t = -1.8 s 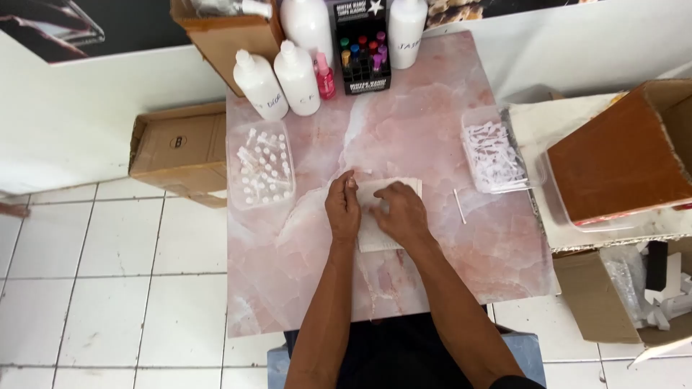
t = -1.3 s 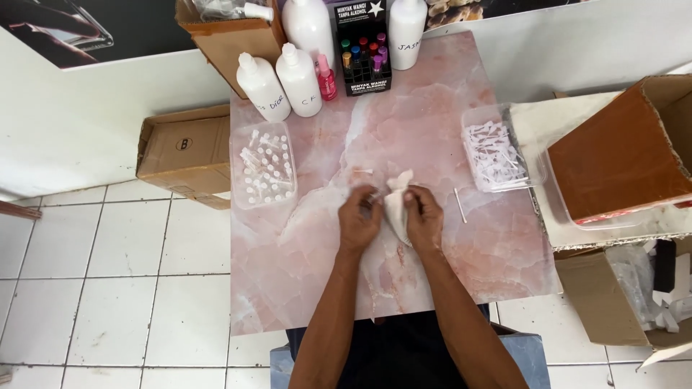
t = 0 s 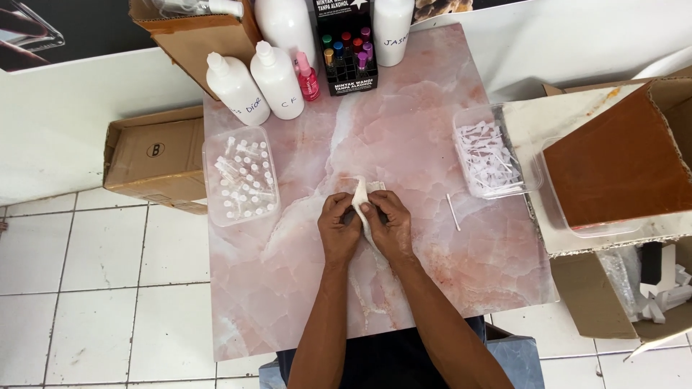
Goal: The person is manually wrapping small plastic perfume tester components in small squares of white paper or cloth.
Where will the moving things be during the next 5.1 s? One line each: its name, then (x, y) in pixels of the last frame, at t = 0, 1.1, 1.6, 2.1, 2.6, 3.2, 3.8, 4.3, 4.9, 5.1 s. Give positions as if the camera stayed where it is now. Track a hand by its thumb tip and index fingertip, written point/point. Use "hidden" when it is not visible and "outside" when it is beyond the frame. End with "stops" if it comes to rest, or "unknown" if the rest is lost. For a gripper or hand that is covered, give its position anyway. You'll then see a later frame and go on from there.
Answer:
white cloth: (363, 207) (372, 216) (366, 217) (362, 199) (371, 218) (363, 254) (366, 213) (356, 212) (353, 213) (350, 211)
small clear vial: hidden (363, 205) (360, 204) (357, 204) (353, 203) (355, 206) (356, 209) (337, 206) stops
left hand: (364, 206)/(360, 196) (368, 210)/(361, 196) (365, 213)/(365, 204) (354, 208)/(349, 194) (352, 203)/(350, 197) (346, 208)/(348, 203) (352, 205)/(355, 201) (326, 204)/(330, 198) stops
right hand: (363, 203)/(360, 198) (376, 198)/(370, 199) (369, 202)/(366, 201) (357, 213)/(357, 200) (379, 197)/(370, 191) (356, 216)/(348, 215) (376, 211)/(373, 210) (349, 199)/(361, 207) (368, 201)/(368, 201) (354, 203)/(362, 202)

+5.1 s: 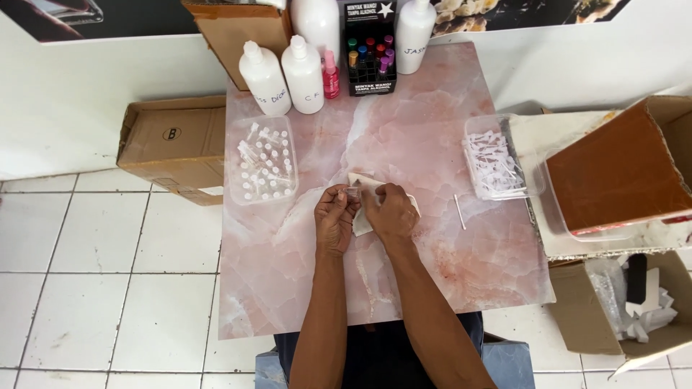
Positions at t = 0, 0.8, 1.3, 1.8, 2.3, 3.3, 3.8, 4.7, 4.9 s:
white cloth: (365, 203) (369, 192) (405, 210) (367, 202) (376, 206) (388, 204) stops
left hand: (343, 193)/(346, 187) (327, 193)/(332, 187) (341, 195)/(341, 190) (365, 196)/(363, 193) (378, 195)/(375, 187) (388, 204)/(383, 197) (390, 201)/(392, 191) (391, 204)/(390, 195) (389, 203)/(389, 196)
right hand: (370, 195)/(377, 195) (360, 236)/(358, 214) (426, 180)/(420, 183) (374, 200)/(372, 187) (379, 200)/(378, 197) (394, 193)/(392, 191) stops

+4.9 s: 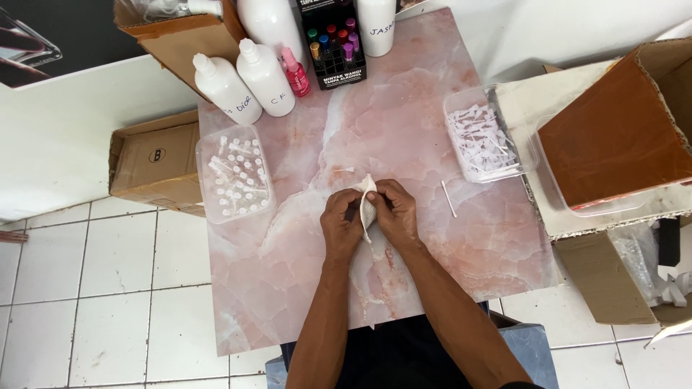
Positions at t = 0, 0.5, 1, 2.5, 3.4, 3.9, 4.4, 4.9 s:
white cloth: (368, 205) (358, 208) (357, 210) (359, 209) (356, 210) (355, 212) (359, 206) (365, 207)
left hand: (367, 202)/(364, 195) (348, 199)/(349, 185) (353, 198)/(348, 184) (354, 201)/(354, 186) (358, 202)/(349, 190) (352, 198)/(350, 184) (358, 199)/(358, 191) (362, 207)/(359, 193)
right hand: (368, 192)/(366, 193) (359, 199)/(356, 195) (359, 199)/(356, 192) (358, 199)/(361, 199) (361, 199)/(362, 187) (355, 202)/(359, 197) (362, 197)/(361, 189) (370, 193)/(365, 192)

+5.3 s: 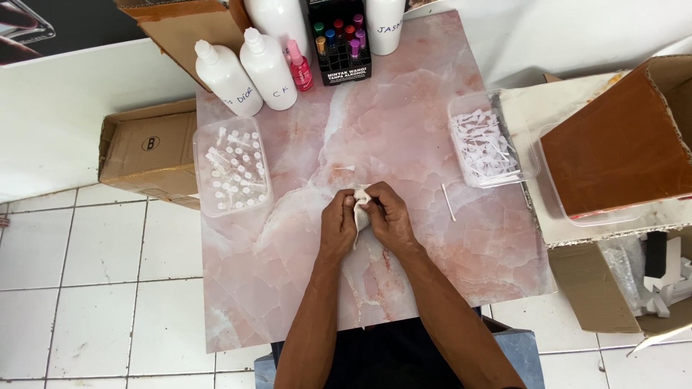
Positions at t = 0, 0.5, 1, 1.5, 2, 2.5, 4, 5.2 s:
left hand: (347, 197)/(360, 195) (366, 204)/(362, 192) (359, 202)/(356, 184) (354, 199)/(342, 191) (353, 199)/(350, 187) (356, 204)/(361, 187) (354, 200)/(340, 189) (356, 201)/(358, 192)
right hand: (362, 198)/(359, 198) (375, 192)/(369, 190) (362, 196)/(356, 191) (357, 203)/(356, 190) (358, 205)/(360, 204) (360, 200)/(359, 196) (372, 192)/(365, 194) (358, 204)/(362, 190)

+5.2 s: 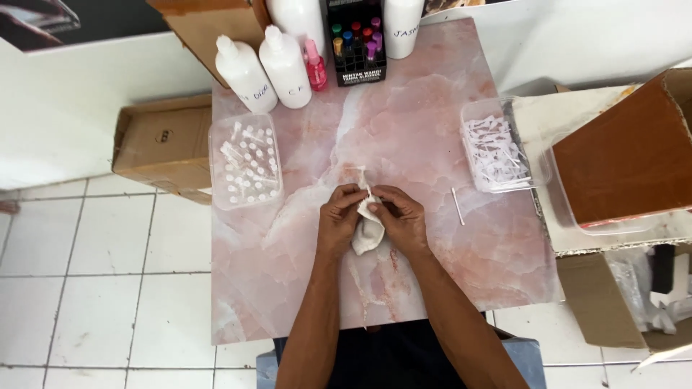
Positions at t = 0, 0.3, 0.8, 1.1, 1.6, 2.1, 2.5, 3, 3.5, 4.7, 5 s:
white cloth: (368, 224) (369, 222) (372, 219) (371, 210) (371, 215) (378, 220) (380, 211) (371, 215) (371, 218) (367, 219) (393, 198)
small clear vial: (359, 196) (360, 197) (356, 195) (358, 196) (361, 198) (365, 199) (361, 193) (362, 194) (364, 196) (346, 190) (340, 186)
left hand: (365, 202)/(368, 193) (366, 203)/(360, 187) (364, 197)/(359, 184) (365, 204)/(359, 189) (361, 201)/(366, 184) (372, 206)/(370, 191) (360, 198)/(355, 186) (361, 195)/(364, 187) (368, 203)/(359, 198) (344, 191)/(343, 178) (337, 189)/(334, 176)
right hand: (367, 204)/(372, 191) (368, 204)/(373, 191) (384, 192)/(372, 193) (367, 204)/(372, 188) (367, 203)/(365, 199) (378, 197)/(376, 193) (392, 191)/(384, 190) (374, 202)/(371, 196) (383, 199)/(375, 197) (387, 197)/(385, 196) (405, 191)/(415, 190)

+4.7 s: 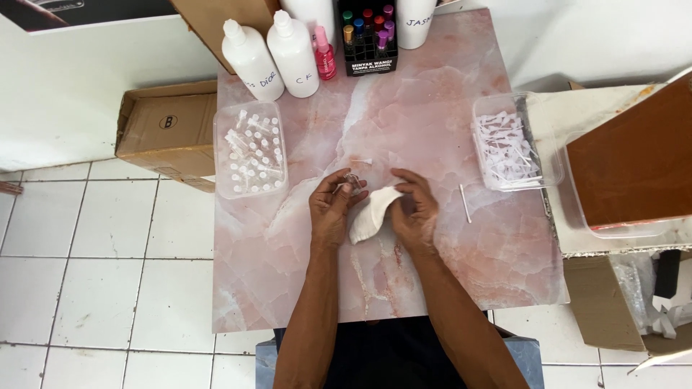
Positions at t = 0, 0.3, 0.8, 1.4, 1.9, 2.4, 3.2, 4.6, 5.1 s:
white cloth: (373, 213) (400, 192) (389, 194) (411, 177) (416, 173) (378, 193) (378, 195) (408, 186) (382, 177)
small clear vial: (353, 183) (346, 178) (369, 186) (370, 186) (362, 189) (357, 191) hidden (351, 190) (361, 178)
left hand: (351, 184)/(349, 170) (343, 181)/(340, 168) (365, 184)/(362, 173) (368, 184)/(365, 175) (358, 184)/(361, 170) (375, 185)/(377, 189) (364, 183)/(365, 201) (345, 191)/(352, 160) (359, 177)/(360, 160)
right hand: (394, 192)/(392, 190) (413, 185)/(423, 185) (381, 189)/(390, 191) (402, 193)/(403, 193) (404, 186)/(396, 186) (404, 178)/(393, 174) (385, 192)/(381, 192) (432, 168)/(436, 170) (373, 186)/(376, 185)

